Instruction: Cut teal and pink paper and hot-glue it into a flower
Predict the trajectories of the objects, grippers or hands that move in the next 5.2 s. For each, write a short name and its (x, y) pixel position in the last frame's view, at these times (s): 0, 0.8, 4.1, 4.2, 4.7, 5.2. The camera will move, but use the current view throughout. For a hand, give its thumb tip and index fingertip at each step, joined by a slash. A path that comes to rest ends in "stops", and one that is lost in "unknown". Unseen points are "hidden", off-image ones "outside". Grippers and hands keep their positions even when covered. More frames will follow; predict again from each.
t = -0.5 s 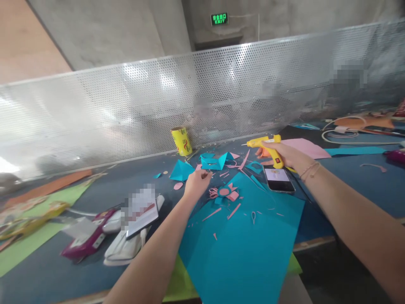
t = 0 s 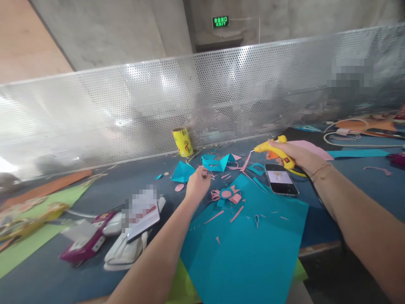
yellow hot glue gun: (273, 149) (244, 179) (246, 187) stops
scissors with yellow and red handles: (295, 171) (295, 171) (286, 142) (275, 143) (264, 149) (259, 151)
notched teal paper scrap: (216, 163) (216, 163) (231, 162) (227, 167) (235, 166) (239, 168)
left hand: (208, 176)/(209, 172) (205, 181)/(207, 174) (212, 173)/(221, 170) (212, 173)/(222, 169) (213, 170)/(224, 164) (216, 171)/(228, 166)
right hand: (267, 143)/(270, 151) (252, 187)/(242, 179) (278, 142)/(280, 144) (266, 141)/(270, 146) (257, 149)/(257, 154) (249, 160)/(252, 157)

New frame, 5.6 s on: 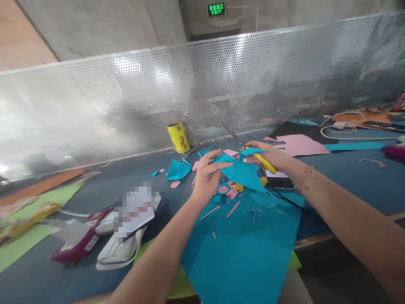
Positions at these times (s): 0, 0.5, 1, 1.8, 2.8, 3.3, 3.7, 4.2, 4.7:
scissors with yellow and red handles: (249, 149) (252, 148) (256, 142) (257, 148) (267, 144) (257, 163) (253, 170) stops
notched teal paper scrap: (239, 171) (241, 166) (241, 161) (226, 166) (209, 156) (213, 157) (216, 158) (220, 160) (219, 160)
left hand: (217, 169)/(231, 166) (222, 166)/(222, 149) (231, 166)/(228, 166) (218, 162)/(216, 166) (212, 161)/(202, 156) unknown
right hand: (242, 163)/(244, 153) (246, 161)/(247, 154) (246, 157)/(249, 148) (253, 159)/(248, 152) (262, 156)/(258, 145) (255, 173)/(247, 164) (253, 179)/(246, 174) (253, 181)/(252, 180) (253, 180)/(256, 179)

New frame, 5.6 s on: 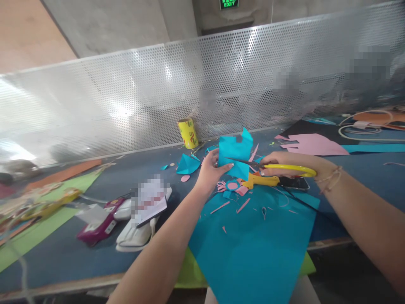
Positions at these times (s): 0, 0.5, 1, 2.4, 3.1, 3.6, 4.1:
notched teal paper scrap: (235, 155) (224, 152) (227, 152) (234, 155) (234, 155) (235, 162) (213, 148)
left hand: (234, 164)/(225, 150) (220, 154)/(217, 157) (221, 156)/(221, 157) (225, 159)/(223, 163) (226, 158)/(225, 161) (230, 161)/(230, 161) (212, 152)/(207, 158)
right hand: (261, 174)/(265, 176) (266, 176)/(256, 172) (262, 172)/(256, 172) (261, 171)/(267, 174) (259, 170)/(267, 175) (258, 170)/(260, 175) unknown

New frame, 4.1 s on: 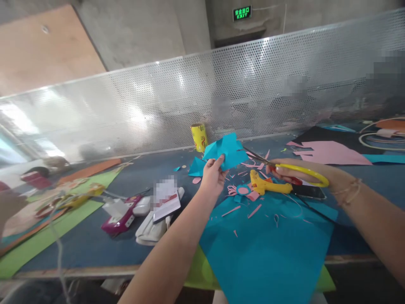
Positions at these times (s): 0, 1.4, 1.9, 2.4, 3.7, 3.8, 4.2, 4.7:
left hand: (225, 156)/(219, 161) (228, 159)/(225, 160) (228, 159)/(222, 162) (223, 159)/(217, 164) (235, 161)/(233, 160) (235, 161)/(232, 160) (238, 162)/(235, 159) (238, 163)/(235, 161)

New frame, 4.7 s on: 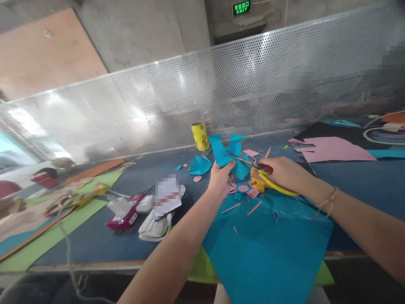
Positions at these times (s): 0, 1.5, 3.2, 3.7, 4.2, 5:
scissors with yellow and red handles: (259, 169) (266, 157) (274, 150) (261, 159) (261, 160) (256, 167)
notched teal paper scrap: (227, 153) (194, 171) stops
small teal paper cutout: hidden (223, 166) (228, 163) (248, 170) (251, 172) (232, 159)
left hand: (238, 161)/(235, 159) (224, 168)/(221, 165) (233, 164)/(229, 161) (251, 168)/(249, 169) (254, 170)/(250, 173) (231, 154)/(230, 161)
right hand: (258, 174)/(261, 173) (266, 161)/(262, 156) (266, 158)/(269, 154) (250, 169)/(254, 161) (252, 169)/(255, 163) (249, 174)/(252, 171)

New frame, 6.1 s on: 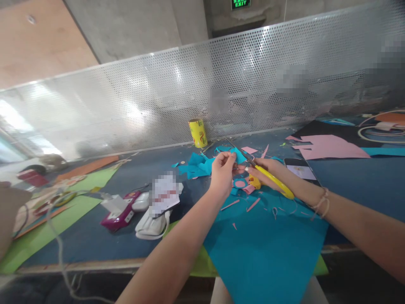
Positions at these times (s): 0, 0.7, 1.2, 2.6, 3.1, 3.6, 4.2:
yellow hot glue gun: (254, 181) (254, 181) (254, 181) (254, 181) (254, 181) (254, 181) (262, 175)
scissors with yellow and red handles: (256, 165) (256, 164) (253, 167) (256, 164) (284, 164) (322, 163) (322, 163)
small teal paper cutout: (237, 155) (228, 153) (231, 154) (236, 156) (233, 158) stops
left hand: (237, 153)/(233, 158) (228, 152)/(223, 156) (234, 154)/(228, 158) (239, 156)/(232, 162) (236, 158)/(229, 161) (237, 160)/(233, 162) (232, 160)/(232, 156)

